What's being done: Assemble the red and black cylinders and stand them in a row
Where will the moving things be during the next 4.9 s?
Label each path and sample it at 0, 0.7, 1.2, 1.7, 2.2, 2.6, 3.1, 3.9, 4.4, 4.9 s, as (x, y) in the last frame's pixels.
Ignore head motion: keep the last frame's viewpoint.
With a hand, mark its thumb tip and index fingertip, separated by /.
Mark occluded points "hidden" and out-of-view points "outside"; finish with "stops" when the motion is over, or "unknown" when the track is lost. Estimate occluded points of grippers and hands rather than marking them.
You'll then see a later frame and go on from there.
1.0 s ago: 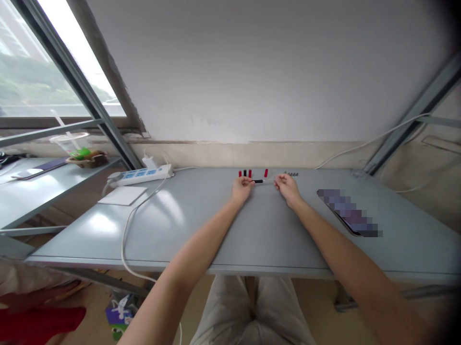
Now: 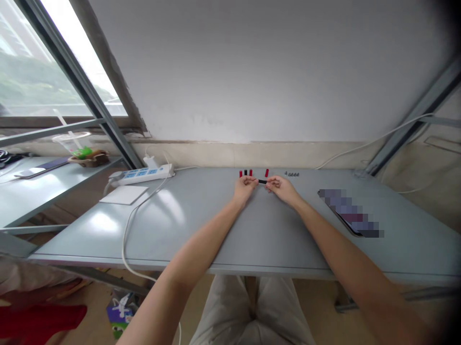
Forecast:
black cylinder: (262, 182) (256, 174) stops
red cylinder: (267, 172) (267, 172) (267, 172) (267, 172) (265, 173) (262, 184) (259, 184) (261, 182) (262, 183) (265, 179)
left hand: (259, 181)/(257, 181) (242, 176)/(242, 177) (247, 178)/(247, 181) (255, 186)/(257, 188) (256, 185)/(258, 188) (259, 187)/(261, 182) (256, 185)/(255, 184) (258, 183)/(256, 182) (259, 185)/(257, 184) (255, 182)/(255, 181)
right hand: (265, 184)/(266, 183) (257, 181)/(257, 180) (260, 181)/(261, 181) (267, 178)/(273, 176) (265, 177)/(266, 177) (263, 187)/(263, 189) (262, 185)/(264, 186) (268, 183)/(266, 182) stops

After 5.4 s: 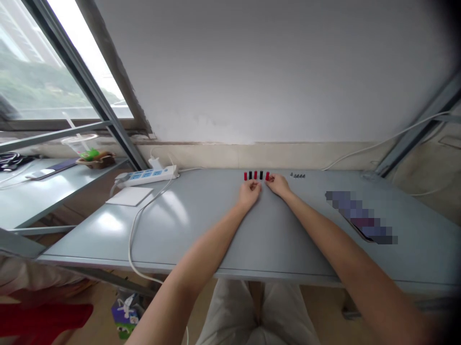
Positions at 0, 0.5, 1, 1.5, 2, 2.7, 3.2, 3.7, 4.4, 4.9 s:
red cylinder: (267, 176) (266, 175) (266, 175) (266, 175) (266, 175) (266, 175) (266, 176) (267, 187) (261, 183) (265, 187)
left hand: (260, 184)/(261, 187) (264, 193)/(267, 196) (267, 196)/(271, 192) (267, 196)/(271, 192) (267, 196)/(270, 192) (266, 196)/(265, 189) (266, 196)/(264, 188) unknown
right hand: (266, 182)/(266, 181) (266, 182)/(268, 181) (271, 190)/(270, 184) (270, 190)/(270, 184) (270, 190)/(269, 184) (268, 185)/(269, 182) (264, 181)/(266, 180) (270, 189)/(268, 190) (272, 188)/(271, 188) (265, 190)/(263, 190)

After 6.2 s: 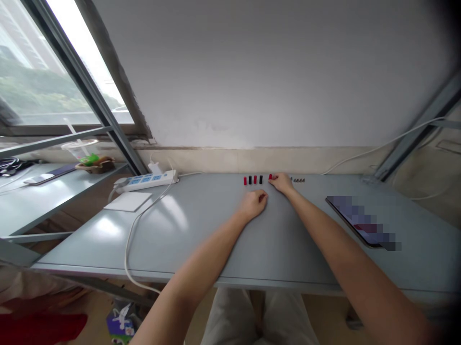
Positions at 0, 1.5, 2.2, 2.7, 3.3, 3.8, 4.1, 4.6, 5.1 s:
black cylinder: (261, 179) hidden (269, 185) (265, 187) (264, 188) (262, 187) (261, 189) (260, 189) (265, 193)
left hand: (266, 198)/(268, 200) (264, 191)/(258, 171) (265, 186)/(267, 183) (260, 189)/(261, 186) (259, 189)/(261, 185) (257, 188)/(260, 185) (256, 188)/(259, 185) (254, 188)/(257, 185) (263, 193)/(266, 190)
right hand: (270, 181)/(271, 182) (279, 190)/(278, 193) (275, 186)/(273, 188) (271, 185)/(271, 189) (269, 186)/(268, 185) (268, 189)/(268, 188) (267, 192)/(266, 191) (273, 195)/(272, 193) (268, 196)/(265, 195)

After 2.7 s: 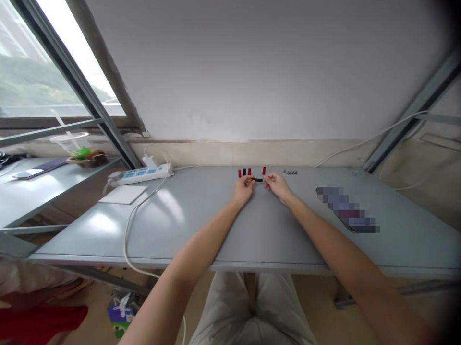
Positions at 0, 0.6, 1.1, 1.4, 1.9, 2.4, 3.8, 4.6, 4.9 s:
left hand: (254, 181)/(255, 178) (253, 181)/(255, 177) (251, 180)/(254, 177) (250, 180)/(253, 178) (248, 180)/(251, 177) (257, 185)/(260, 182) (256, 186)/(260, 186) stops
right hand: (265, 177)/(265, 181) (263, 178)/(261, 178) (262, 181)/(261, 180) (261, 183)/(260, 183) (266, 187)/(265, 185) (262, 188)/(259, 187) (264, 177)/(265, 180) (264, 177)/(265, 178) (270, 178)/(268, 178)

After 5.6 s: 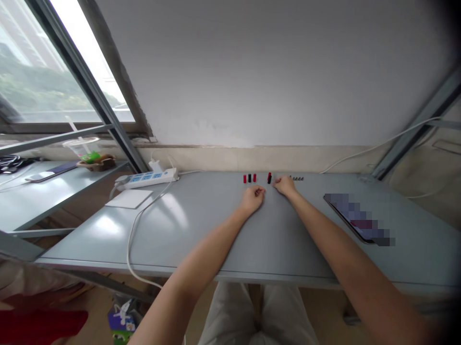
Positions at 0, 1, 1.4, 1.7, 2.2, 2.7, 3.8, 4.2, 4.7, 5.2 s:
red cylinder: (254, 177) (254, 177) (254, 177) (257, 180) (261, 184) (259, 185) (261, 189) (266, 185) (269, 181) (269, 181)
left hand: (262, 193)/(265, 192) (260, 192)/(264, 188) (257, 189)/(255, 171) (256, 183)/(259, 176) (256, 184)/(259, 182) (253, 184)/(255, 183) (262, 192)/(261, 192) (266, 190)/(267, 190) (269, 187)/(269, 187) (272, 186)/(271, 185)
right hand: (273, 185)/(274, 185) (282, 185)/(281, 189) (273, 188)/(271, 190) (271, 189)/(268, 192) (266, 179)/(267, 188) (266, 183)/(267, 186) (278, 188)/(277, 186) (275, 187)/(276, 187) stops

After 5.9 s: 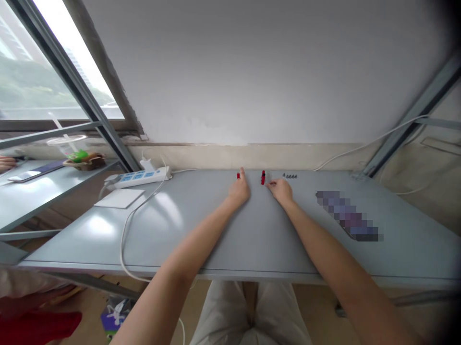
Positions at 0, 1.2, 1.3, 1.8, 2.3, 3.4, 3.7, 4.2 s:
black cylinder: hidden (252, 182) (252, 182) (251, 184) (250, 183) (262, 182) stops
left hand: (248, 188)/(242, 170) (247, 183)/(250, 180) (247, 183)/(250, 180) (247, 180)/(249, 183) (253, 185)/(252, 185) (262, 187)/(262, 187) (262, 187)/(263, 188) (249, 178)/(251, 171)
right hand: (267, 185)/(268, 184) (258, 182)/(259, 187) (258, 182)/(259, 185) (257, 186)/(258, 186) (259, 190)/(258, 187) (270, 187)/(270, 187) stops

